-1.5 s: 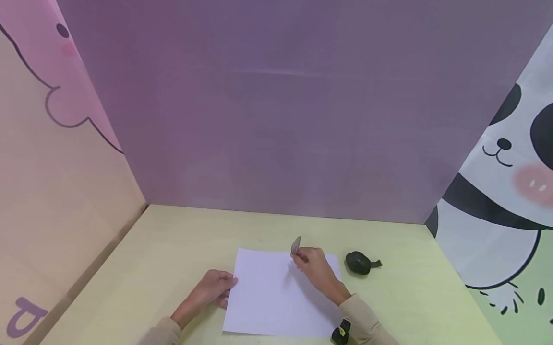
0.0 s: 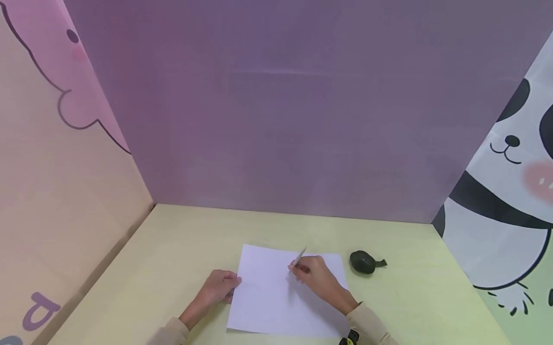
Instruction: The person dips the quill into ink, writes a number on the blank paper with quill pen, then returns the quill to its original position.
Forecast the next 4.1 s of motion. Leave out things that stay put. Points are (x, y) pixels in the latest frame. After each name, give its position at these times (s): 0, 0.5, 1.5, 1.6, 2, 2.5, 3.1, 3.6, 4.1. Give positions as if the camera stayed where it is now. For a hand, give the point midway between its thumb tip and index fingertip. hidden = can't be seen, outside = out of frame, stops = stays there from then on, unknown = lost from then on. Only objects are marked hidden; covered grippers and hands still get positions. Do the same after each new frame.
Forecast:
gray feather quill pen: (297, 260) (297, 264) (300, 276) (301, 278) (304, 278) (308, 279) (312, 277) (314, 274) (317, 268)
right hand: (281, 266) (281, 270) (282, 283) (282, 284) (285, 286) (287, 288) (293, 288) (296, 288) (300, 284)

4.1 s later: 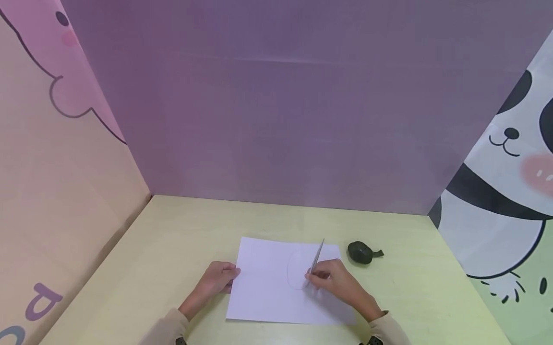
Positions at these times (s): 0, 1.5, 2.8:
right hand: (299, 275) (303, 263) (295, 256)

